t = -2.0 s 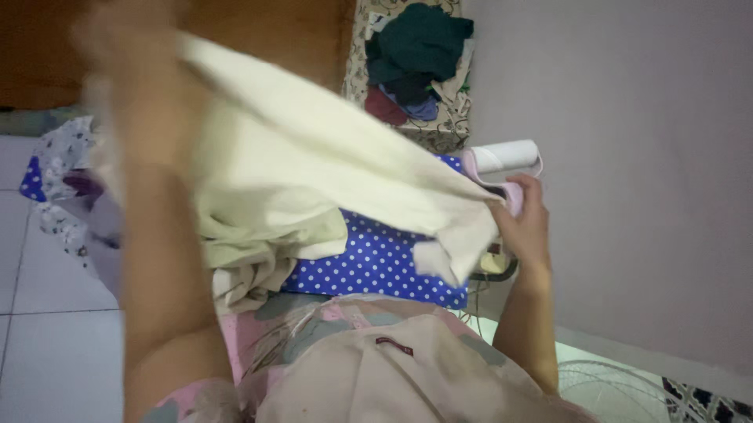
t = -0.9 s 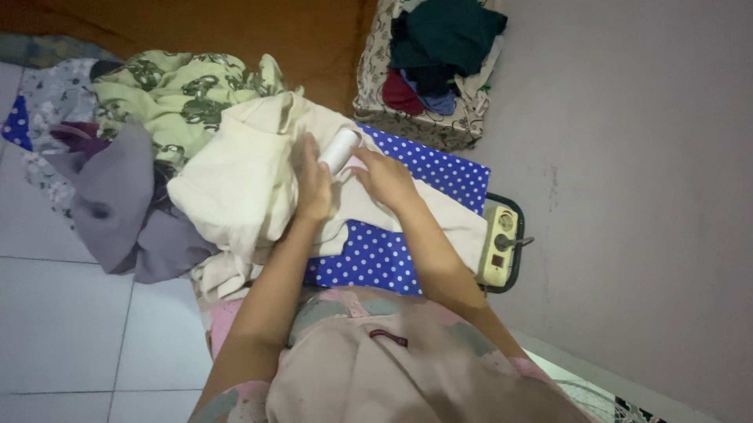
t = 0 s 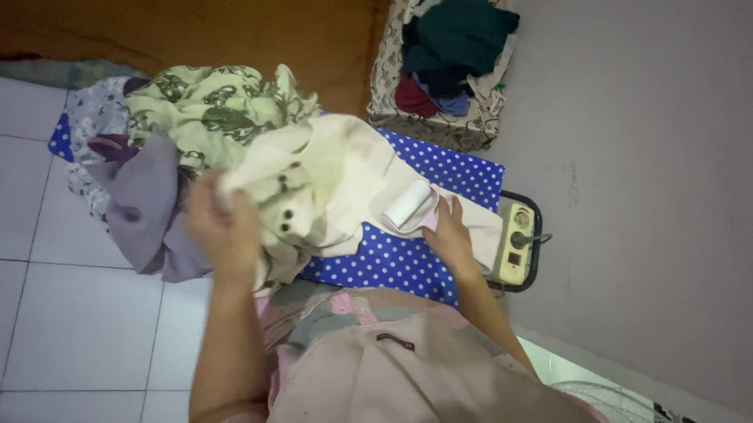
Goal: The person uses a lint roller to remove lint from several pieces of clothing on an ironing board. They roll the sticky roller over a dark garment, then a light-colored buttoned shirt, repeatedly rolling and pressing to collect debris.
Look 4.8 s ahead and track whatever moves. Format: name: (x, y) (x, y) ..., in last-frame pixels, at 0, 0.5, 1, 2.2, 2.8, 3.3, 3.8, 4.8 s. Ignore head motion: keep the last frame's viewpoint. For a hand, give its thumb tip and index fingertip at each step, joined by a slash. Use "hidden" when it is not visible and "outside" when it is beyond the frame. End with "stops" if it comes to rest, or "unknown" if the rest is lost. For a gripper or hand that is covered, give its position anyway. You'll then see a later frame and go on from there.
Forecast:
white lint roller with pink handle: (412, 207) (434, 200) (476, 217) (334, 181) (472, 207) (336, 182) (456, 216) (543, 219)
cream shirt with dark buttons: (312, 194) (246, 189) (229, 185) (210, 181) (210, 181) (210, 181) (210, 181) (227, 196)
left hand: (231, 190)/(221, 176) (188, 159)/(156, 146) (332, 198)/(331, 185) (293, 183)/(306, 165) (301, 191)/(305, 167) (298, 187)/(304, 167) (300, 194)/(305, 171) (434, 240)/(445, 202)
right hand: (423, 230)/(440, 195) (449, 224)/(456, 205) (466, 245)/(490, 221) (347, 179)/(357, 172) (478, 206)/(486, 205) (349, 181)/(362, 182) (463, 215)/(477, 225) (556, 233)/(555, 246)

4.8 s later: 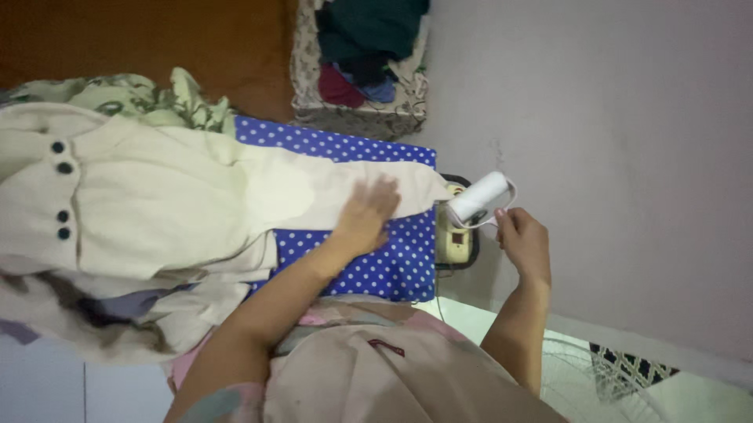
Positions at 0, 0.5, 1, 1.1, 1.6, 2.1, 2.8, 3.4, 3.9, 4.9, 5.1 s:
white lint roller with pink handle: (482, 201) (505, 204) (314, 187) (281, 176) (409, 202) (264, 176) (374, 142) (425, 142) (411, 179) (388, 213) (370, 205)
cream shirt with dark buttons: (147, 211) (152, 199) (120, 197) (120, 197) (120, 197) (120, 197) (129, 205) (127, 199) (120, 200) stops
left hand: (384, 231)/(391, 192) (423, 236)/(434, 208) (281, 188)/(260, 160) (270, 187)/(244, 161) (258, 191)/(247, 163) (249, 193)/(237, 170) (294, 203)/(266, 170) (357, 239)/(354, 199) (373, 240)/(378, 219) (254, 185)/(251, 159) (254, 184)/(252, 158)
right hand: (495, 213)/(495, 226) (517, 223)/(508, 232) (326, 184)/(339, 188) (293, 176)/(308, 177) (413, 197)/(425, 200) (277, 164)/(293, 165) (375, 167)/(392, 153) (432, 167)/(444, 160) (431, 194)/(435, 189) (395, 214)/(391, 195) (378, 208)/(372, 174)

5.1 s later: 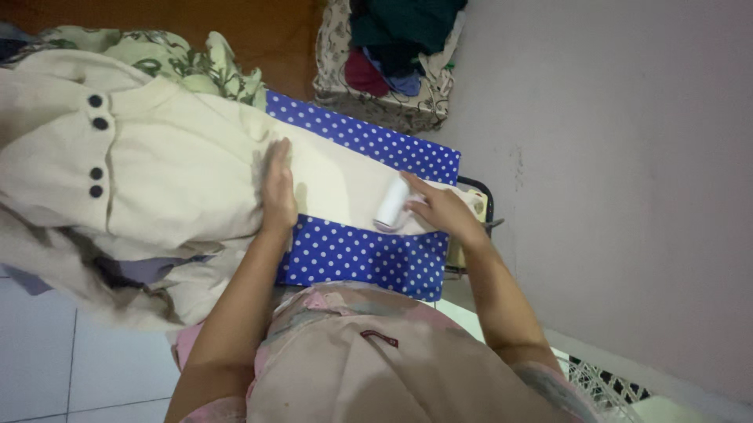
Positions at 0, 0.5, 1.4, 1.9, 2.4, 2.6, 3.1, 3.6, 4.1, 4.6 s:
white lint roller with pink handle: (397, 203) (334, 173) (309, 165) (398, 201) (312, 163) (395, 196) (326, 177) (402, 202) (481, 196) (402, 191)
cream shirt with dark buttons: (159, 170) (159, 170) (159, 170) (159, 170) (159, 170) (159, 170) (159, 170) (159, 170) (184, 179) (171, 179)
left hand: (286, 170)/(285, 144) (278, 169)/(278, 143) (289, 179)/(272, 151) (307, 177)/(294, 151) (250, 162)/(234, 122) (247, 163)/(230, 125) (248, 164)/(232, 127) (252, 165)/(236, 130) (313, 167)/(312, 156) (343, 194)/(342, 167)
right hand: (405, 207)/(402, 172) (345, 178)/(353, 130) (320, 169)/(324, 124) (405, 203)/(426, 162) (330, 169)/(327, 131) (403, 200)/(420, 158) (337, 179)/(351, 133) (409, 204)/(428, 168) (484, 215)/(487, 213) (416, 200)/(420, 186)

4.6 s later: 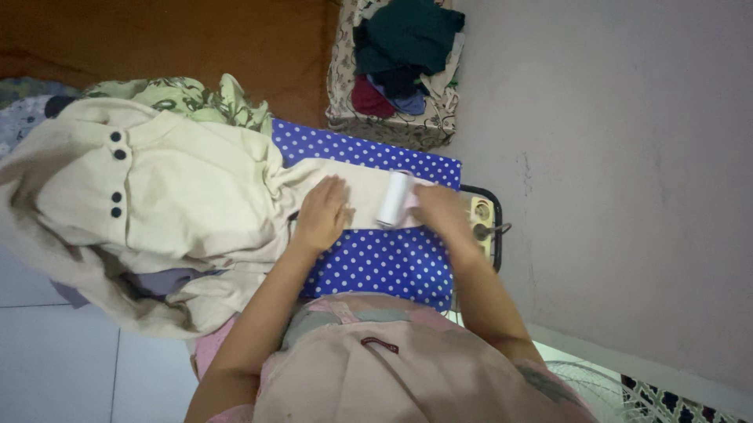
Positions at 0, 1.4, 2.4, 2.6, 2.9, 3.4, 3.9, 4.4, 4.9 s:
white lint roller with pink handle: (398, 199) (346, 186) (475, 167) (452, 185) (375, 203) (374, 201) (358, 198) (383, 203) (489, 227)
cream shirt with dark buttons: (177, 197) (177, 197) (171, 199) (168, 197) (162, 200) (162, 200) (162, 200) (162, 200) (162, 207)
left hand: (339, 206)/(337, 180) (324, 206)/(305, 181) (333, 220)/(326, 195) (340, 221)/(331, 194) (314, 207)/(309, 186) (308, 208)/(290, 180) (307, 209)/(289, 180) (321, 218)/(294, 182) (405, 226)/(415, 205)
right hand: (412, 207)/(415, 193) (375, 186)/(374, 180) (477, 190)/(484, 185) (459, 209)/(467, 202) (395, 207)/(399, 190) (401, 201)/(400, 195) (382, 197)/(383, 194) (405, 209)/(408, 200) (502, 247)/(507, 241)

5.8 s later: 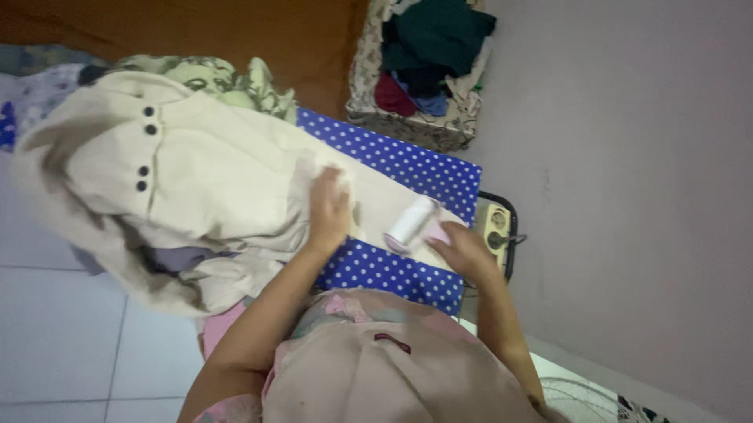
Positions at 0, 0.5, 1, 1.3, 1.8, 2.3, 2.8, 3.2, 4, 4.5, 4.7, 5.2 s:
white lint roller with pink handle: (413, 224) (346, 180) (411, 215) (403, 211) (410, 200) (387, 213) (335, 196) (442, 243) (363, 199) (397, 216) (326, 169) (391, 197)
left hand: (345, 194)/(341, 174) (296, 187)/(295, 168) (395, 218)/(395, 201) (401, 226)/(400, 206) (391, 223)/(388, 205) (368, 196)/(364, 179) (303, 192)/(300, 180) (307, 195)/(305, 179) (304, 203)/(295, 179) (303, 202)/(296, 179) (306, 201)/(296, 178) (301, 203)/(300, 184)
right hand: (430, 239)/(442, 227) (357, 196)/(369, 190) (424, 248)/(433, 232) (418, 245)/(427, 228) (420, 237)/(434, 223) (402, 240)/(412, 224) (347, 200)/(360, 204) (455, 247)/(465, 256) (380, 203)/(388, 206) (413, 220)/(419, 223) (344, 179)/(354, 181) (396, 220)/(406, 214)

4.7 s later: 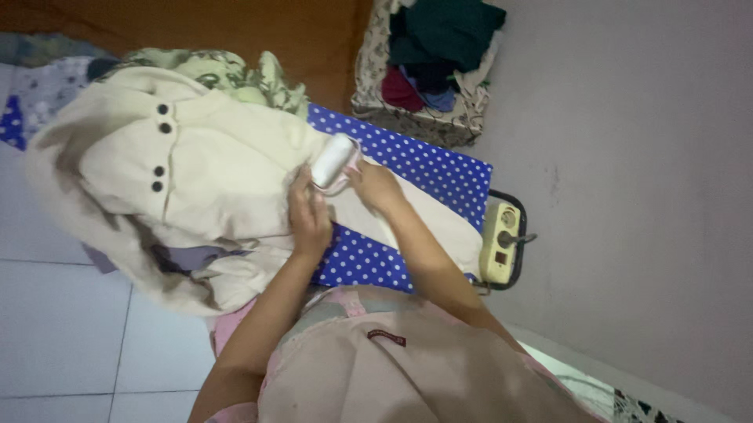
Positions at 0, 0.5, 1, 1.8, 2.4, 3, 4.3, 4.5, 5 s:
white lint roller with pink handle: (335, 163) (400, 190) (346, 152) (643, 133) (469, 157) (528, 143) (452, 139) (451, 203) (464, 200)
cream shirt with dark buttons: (209, 176) (209, 176) (229, 172) (377, 163) (354, 172) (372, 160) (372, 186) (372, 186) (364, 196)
left hand: (316, 195)/(306, 172) (312, 196)/(310, 177) (82, 152)/(50, 133) (368, 131)/(356, 101) (359, 206)/(334, 173) (316, 149)/(305, 154) (419, 235)/(396, 174) (412, 228)/(398, 179) (341, 207)/(335, 184)
right hand: (353, 173)/(363, 175) (406, 214)/(415, 208) (360, 174)/(365, 161) (604, 168)/(636, 163) (447, 178)/(458, 170) (506, 178)/(513, 162) (451, 160)/(458, 144) (454, 220)/(459, 203) (463, 232)/(478, 210)

